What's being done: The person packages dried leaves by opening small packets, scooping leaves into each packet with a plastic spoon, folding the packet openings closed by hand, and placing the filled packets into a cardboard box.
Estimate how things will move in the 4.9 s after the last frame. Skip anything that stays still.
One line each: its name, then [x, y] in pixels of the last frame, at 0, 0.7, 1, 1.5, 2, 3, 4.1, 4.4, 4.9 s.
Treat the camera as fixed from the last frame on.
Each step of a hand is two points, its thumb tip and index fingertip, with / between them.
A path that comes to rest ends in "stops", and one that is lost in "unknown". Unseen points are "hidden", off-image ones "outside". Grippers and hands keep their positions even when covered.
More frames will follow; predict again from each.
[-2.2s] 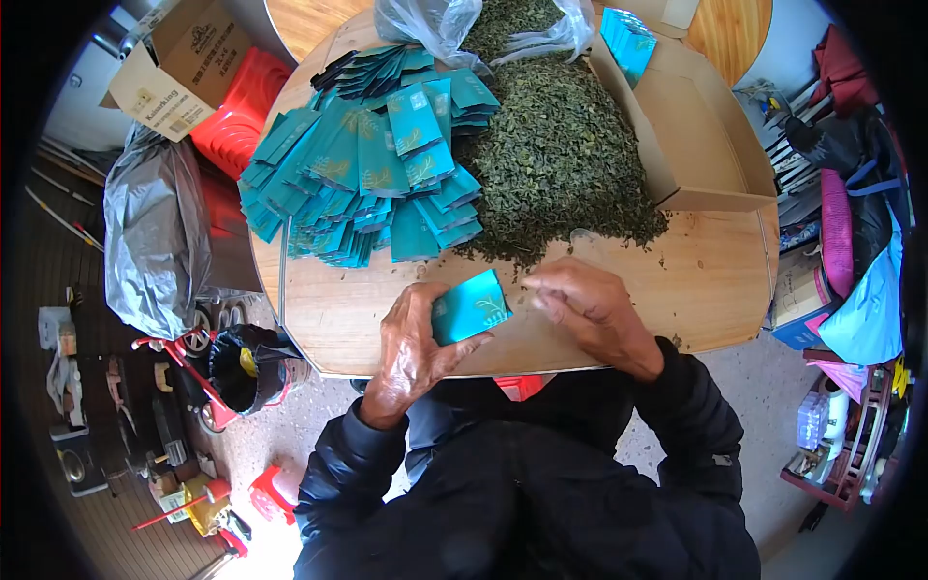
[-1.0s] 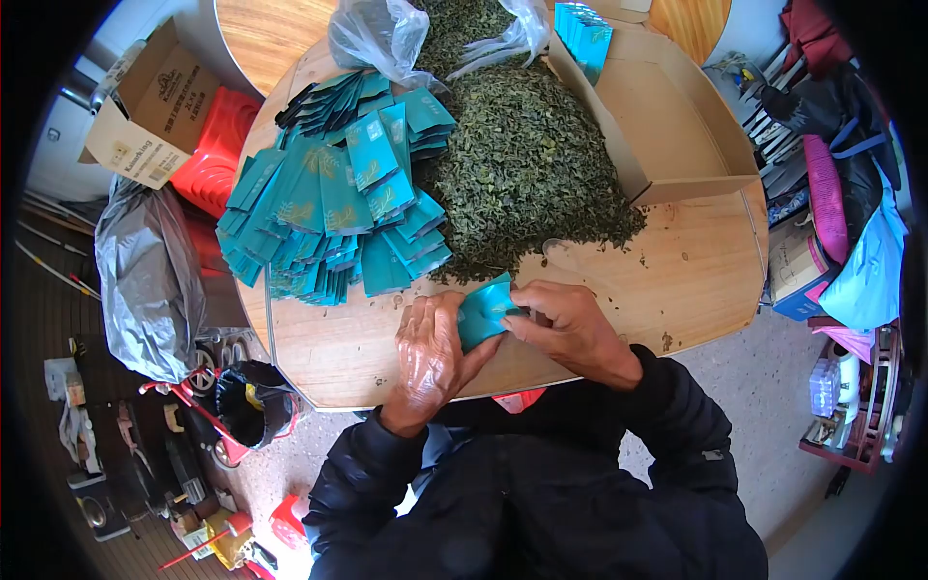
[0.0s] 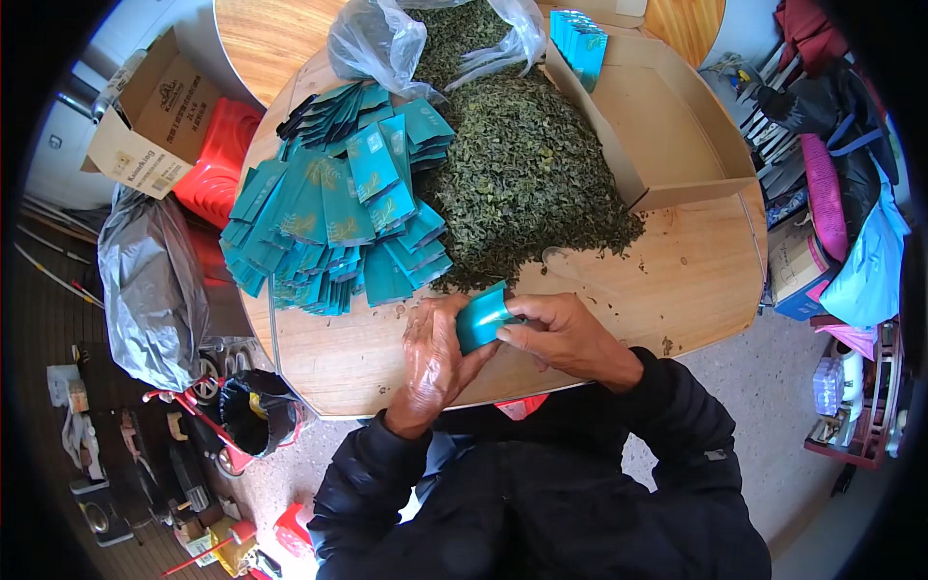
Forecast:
clear plastic spoon: [574, 267] [574, 267] [578, 271] [601, 257] [554, 241] [564, 278] [524, 300] [527, 302] [543, 273]
left hand: [493, 340]/[468, 300] [492, 328]/[454, 295] [490, 328]/[451, 296] [488, 328]/[449, 296] [489, 331]/[448, 297] [499, 326]/[461, 291] [507, 337]/[476, 295] [507, 332]/[476, 293] [501, 332]/[464, 294]
right hand: [502, 335]/[493, 327] [638, 307]/[642, 260] [605, 297]/[603, 268] [634, 267]/[634, 268] [586, 246]/[586, 238] [601, 287]/[599, 276] [543, 287]/[536, 296] [554, 281]/[546, 288] [596, 251]/[585, 257]

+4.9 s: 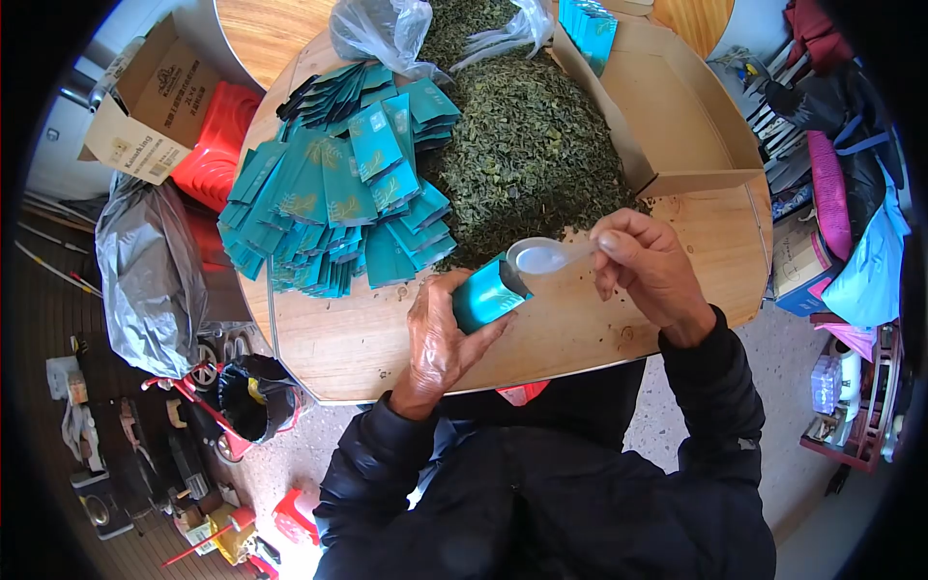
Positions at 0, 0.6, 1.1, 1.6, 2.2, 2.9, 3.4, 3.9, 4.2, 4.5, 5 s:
teal foil packet: [489, 294] [464, 295] [475, 291] [481, 289] [483, 288] [488, 294] [480, 296] [480, 293] [468, 294] stops
clear plastic spoon: [555, 254] [523, 267] [542, 238] [558, 242] [561, 253] [521, 282] [520, 277] [539, 252] [552, 288] [545, 250] [545, 233]
left hand: [505, 316]/[468, 276] [487, 310]/[440, 272] [494, 311]/[449, 273] [500, 309]/[455, 271] [499, 308]/[457, 271] [504, 314]/[468, 274] [504, 313]/[462, 272] [497, 310]/[453, 268] [497, 318]/[448, 274] [487, 316]/[435, 277] [493, 314]/[437, 275]
right hand: [605, 234]/[594, 241] [554, 261]/[554, 262] [569, 248]/[566, 237] [592, 254]/[588, 241] [601, 266]/[595, 252] [543, 290]/[538, 280] [547, 256]/[538, 263] [593, 225]/[579, 229] [592, 259]/[587, 266] [566, 242]/[566, 245] [578, 245]/[575, 235]

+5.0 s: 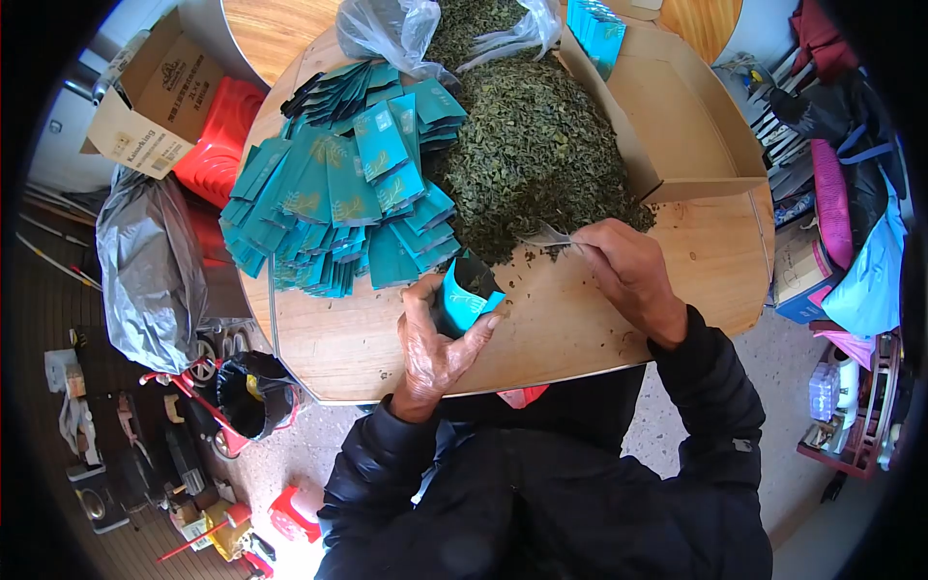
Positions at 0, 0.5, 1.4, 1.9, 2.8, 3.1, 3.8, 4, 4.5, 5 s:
teal foil packet: [470, 293] [479, 291] [491, 303] [483, 303] [481, 296] [488, 293] [497, 299] [495, 300] [484, 300] [479, 296]
clear plastic spoon: [550, 238] [563, 239] [536, 288] [577, 263] [585, 243] [589, 243] [547, 291] [533, 293] [533, 289] [602, 292]
left hand: [496, 317]/[441, 277] [500, 312]/[453, 276] [510, 324]/[476, 281] [504, 328]/[464, 282] [506, 323]/[459, 275] [508, 320]/[463, 276] [516, 322]/[476, 277] [515, 324]/[475, 278] [513, 325]/[468, 276] [503, 319]/[453, 276]
right hand: [582, 251]/[580, 240] [611, 255]/[608, 244] [564, 266]/[557, 277] [633, 240]/[620, 245] [615, 258]/[613, 250] [619, 260]/[619, 251] [585, 299]/[586, 288] [562, 284]/[559, 281] [588, 258]/[579, 263] [635, 306]/[635, 302]

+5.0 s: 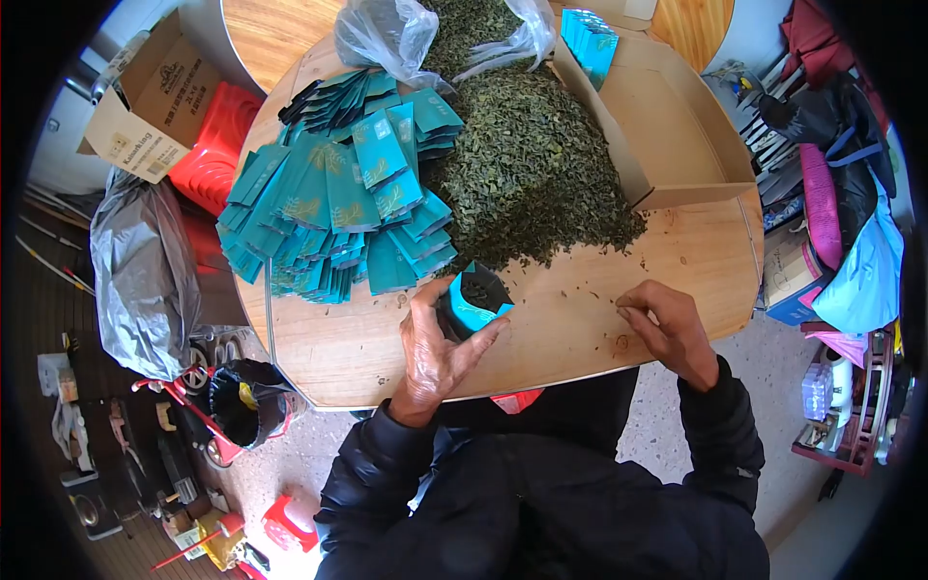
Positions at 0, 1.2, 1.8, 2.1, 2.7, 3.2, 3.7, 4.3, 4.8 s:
teal foil packet: [476, 302] [489, 302] [529, 310] [521, 300] [518, 311] [513, 309] [525, 307] [531, 318] [529, 315]
clear plastic spoon: [596, 296] [598, 256] [588, 253] stops
left hand: [500, 324]/[451, 281] [516, 321]/[467, 272] [537, 331]/[491, 270] [524, 339]/[493, 279] [525, 335]/[518, 287] [531, 325]/[528, 288] [529, 327]/[530, 291] [531, 337]/[530, 292] [530, 328]/[533, 289]
right hand: [628, 309]/[628, 305] [631, 285]/[635, 263] [537, 333]/[535, 295] [544, 332]/[536, 290] [550, 326]/[542, 299] [548, 330]/[541, 305] [576, 333]/[560, 306] [562, 350]/[554, 334] [563, 335]/[556, 326]

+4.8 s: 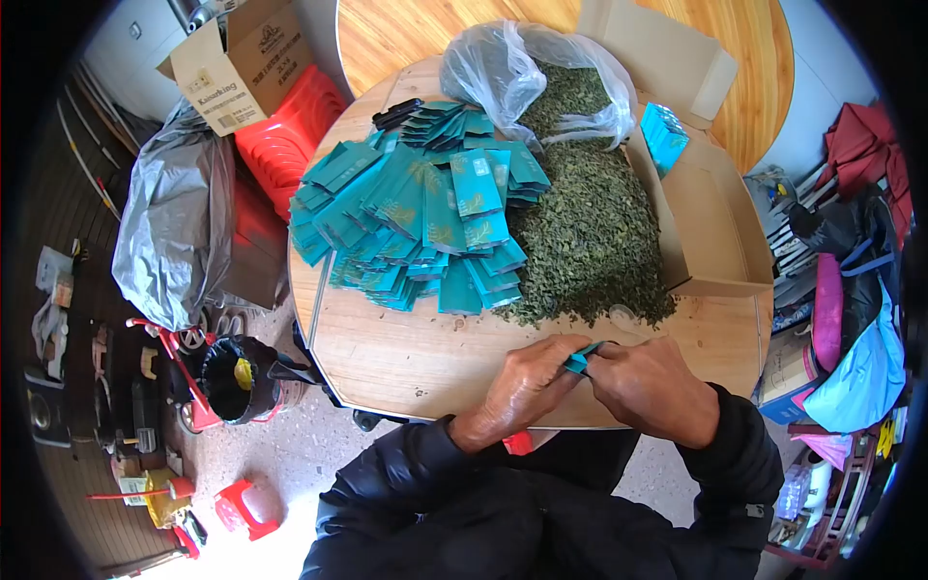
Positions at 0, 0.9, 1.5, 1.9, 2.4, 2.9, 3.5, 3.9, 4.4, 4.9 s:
teal foil packet: [581, 360] [598, 330] [598, 327] [604, 333] [611, 344] [618, 359] [627, 360] [620, 351] [670, 337] [711, 183]
left hand: [576, 372]/[590, 339] [582, 345]/[587, 328] [579, 338]/[586, 327] [581, 347]/[590, 331] [586, 357]/[597, 335] [593, 370]/[603, 353] [588, 379]/[607, 347] [583, 369]/[599, 337] [635, 350]/[645, 334] [599, 345]/[605, 335]
right hand: [607, 381]/[604, 372] [599, 350]/[601, 333] [600, 350]/[601, 339] [597, 355]/[601, 335] [613, 361]/[618, 346] [611, 373]/[619, 354] [620, 375]/[632, 355] [614, 372]/[624, 341] [663, 354]/[663, 342] [726, 182]/[722, 185]

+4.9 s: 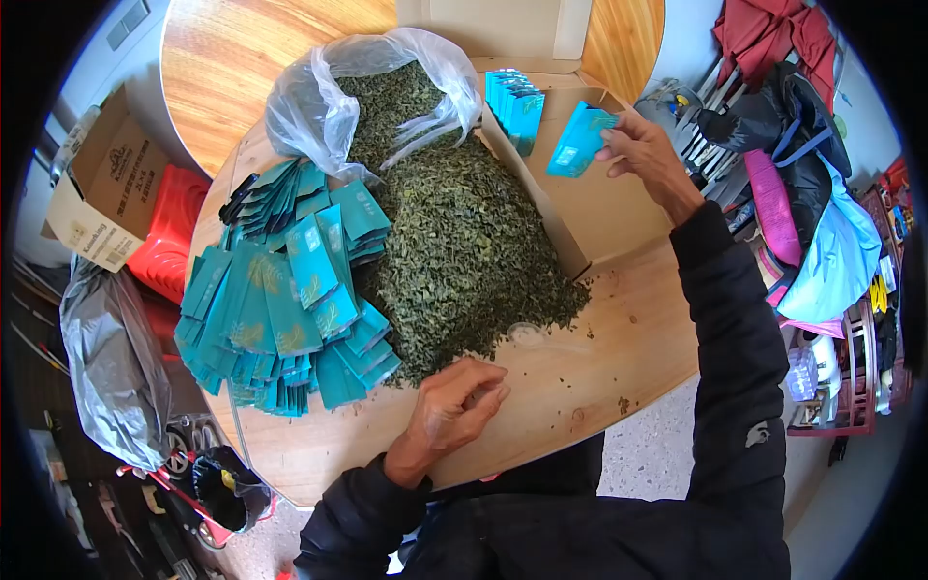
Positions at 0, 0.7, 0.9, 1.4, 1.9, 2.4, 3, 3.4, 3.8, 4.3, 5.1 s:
teal foil packet: [581, 141] [532, 127] stops
teal foil packet: [312, 265] [312, 265] [312, 265] [312, 265] [312, 265] [312, 265] [307, 261] [303, 230] [512, 327] [507, 388] [509, 378]
left hand: [500, 387]/[502, 375] [498, 392]/[496, 371] [497, 392]/[494, 371] [499, 394]/[499, 374] [500, 394]/[495, 374] [502, 396]/[497, 378] [491, 391]/[483, 380] [490, 391]/[481, 382] [468, 391]/[446, 335] [501, 425]/[504, 367] [500, 406]/[485, 358]
right hand: [602, 130]/[599, 134] [539, 128]/[541, 129] [535, 132]/[539, 131] [519, 144]/[526, 148] [522, 149]/[531, 151] [549, 140]/[562, 127] [333, 297]/[321, 275] [334, 253]/[322, 246] [589, 327]/[573, 320] [546, 368]/[536, 363] [539, 367]/[539, 353]

